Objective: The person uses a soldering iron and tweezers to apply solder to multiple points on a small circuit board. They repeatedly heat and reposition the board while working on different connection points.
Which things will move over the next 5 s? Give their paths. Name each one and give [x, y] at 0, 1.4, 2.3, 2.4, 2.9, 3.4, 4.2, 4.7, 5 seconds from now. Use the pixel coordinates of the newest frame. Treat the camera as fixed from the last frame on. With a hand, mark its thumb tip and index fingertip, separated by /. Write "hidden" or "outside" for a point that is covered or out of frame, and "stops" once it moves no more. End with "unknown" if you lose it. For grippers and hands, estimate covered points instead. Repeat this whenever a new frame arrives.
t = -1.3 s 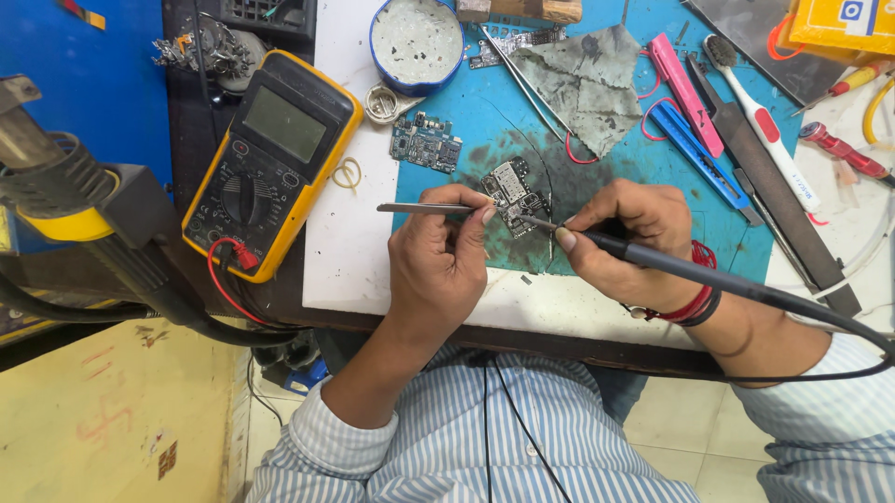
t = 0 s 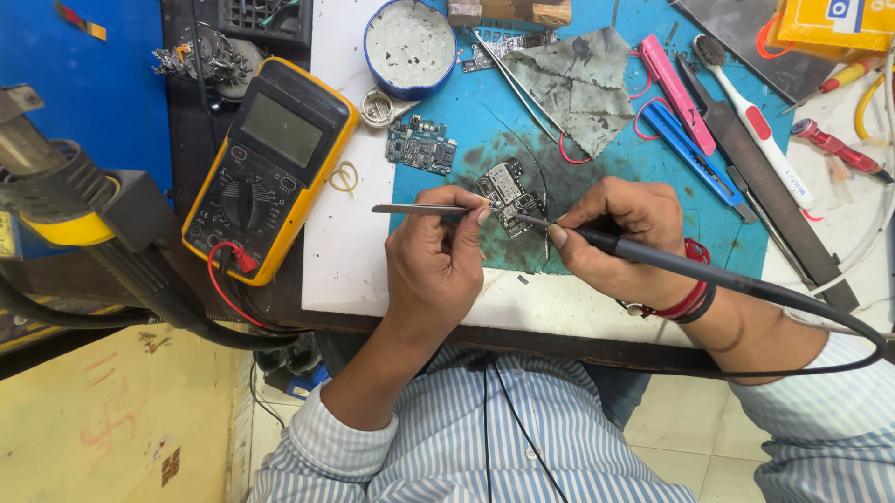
black soldering iron: [640, 253] [594, 69] [646, 258] [645, 259] [636, 257] stops
flat metal tweezers: [432, 210] [436, 207] [475, 110] [478, 110] [479, 104] [478, 104] [478, 105] [468, 84] [454, 133]
left hand: [482, 206]/[475, 201] [479, 209]/[470, 201] [509, 162]/[504, 147] [503, 163]/[500, 148] [502, 162]/[499, 152] [503, 162]/[498, 151] [503, 164]/[499, 151] [508, 132]/[504, 107] [555, 22]/[531, 15]
right hand: [557, 231]/[575, 229] [554, 47]/outside [565, 239]/[583, 233] [562, 236]/[580, 230] [562, 239]/[577, 230] stops

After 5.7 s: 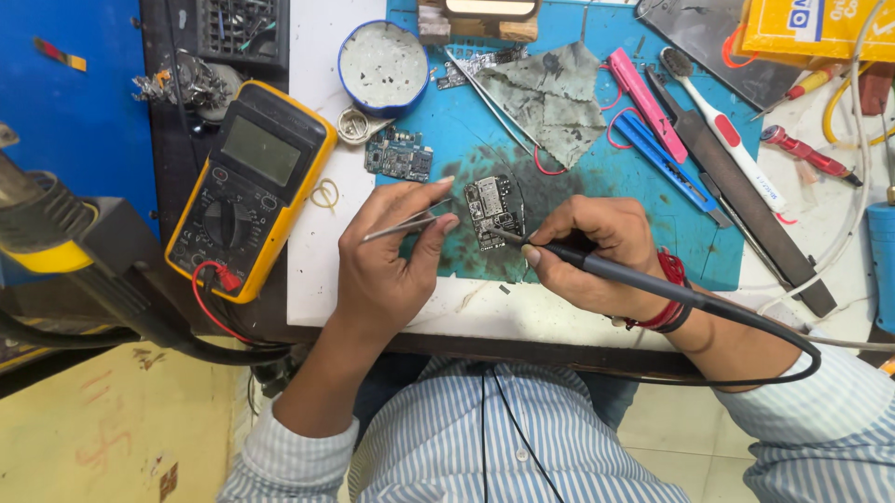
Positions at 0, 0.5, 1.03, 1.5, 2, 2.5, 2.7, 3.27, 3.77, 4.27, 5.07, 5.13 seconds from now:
flat metal tweezers: [408, 224] [405, 211] [407, 211] [410, 214] [407, 206] [429, 170] [440, 152] [419, 228] [419, 228] [414, 226] stops
left hand: [452, 214]/[446, 181] [456, 216]/[451, 206] [458, 217]/[451, 207] [459, 220]/[451, 210] [463, 206]/[453, 200] [496, 19]/[476, 16] [473, 160]/[463, 148] [463, 220]/[458, 205] stops

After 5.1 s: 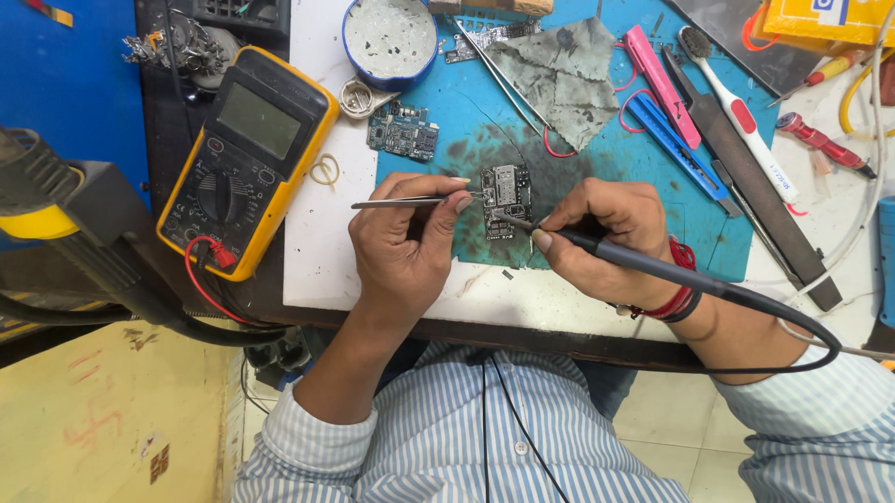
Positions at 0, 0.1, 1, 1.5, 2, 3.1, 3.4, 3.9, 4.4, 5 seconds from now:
black soldering iron: [617, 254] [615, 254] [618, 255] [618, 255] [619, 256] [622, 255] [621, 252] [622, 252] [573, 263] [553, 280]
flat metal tweezers: [414, 203] [414, 203] [414, 202] [414, 202] [415, 202] [415, 200] [412, 199] [412, 200] [394, 270] [389, 257]
small black circuit board with silver shield: [505, 201] [505, 201] [505, 201] [505, 201] [506, 201] [506, 201] [504, 201] [503, 201] [503, 208] [495, 223]
left hand: [466, 193]/[458, 182] [465, 193]/[457, 182] [465, 194]/[457, 183] [466, 194]/[458, 183] [466, 194]/[458, 183] [466, 195]/[458, 184] [464, 193]/[456, 182] [464, 194]/[456, 183] [436, 245]/[424, 225] [432, 236]/[419, 214]
right hand: [543, 236]/[558, 230] [542, 236]/[557, 230] [544, 235]/[559, 231] [542, 236]/[557, 232] [545, 239]/[559, 235] [548, 237]/[562, 233] [547, 233]/[561, 232] [549, 229]/[562, 224] [550, 234]/[512, 204] [521, 256]/[490, 215]

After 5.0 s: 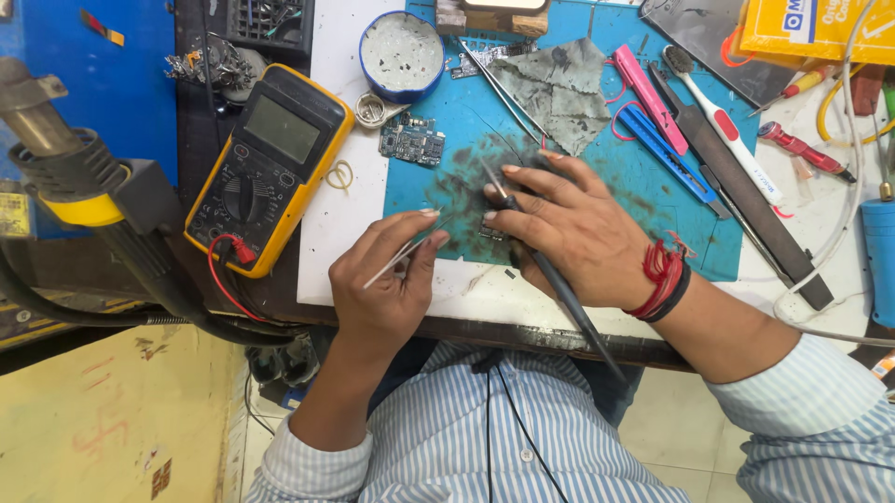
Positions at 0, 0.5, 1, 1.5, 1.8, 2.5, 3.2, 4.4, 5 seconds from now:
black soldering iron: [554, 277] [593, 254] [557, 248] [604, 237] [644, 205] [615, 232] stops
flat metal tweezers: [400, 254] [406, 252] [397, 230] [418, 214] stops
small black circuit board with silver shield: [499, 224] [535, 219] [503, 210] [504, 204] stops
left hand: [441, 235]/[429, 214] [445, 234]/[434, 210] [444, 213]/[436, 192] [470, 200]/[460, 188] [471, 199]/[463, 190] [472, 199]/[464, 195] [473, 199]/[463, 195] [466, 194]/[459, 193] [466, 194]/[459, 193]
right hand: [524, 255]/[494, 215] [572, 237]/[534, 195] [509, 238]/[523, 180] [549, 208]/[573, 157] [569, 194]/[568, 186] [545, 215]/[554, 209] stops

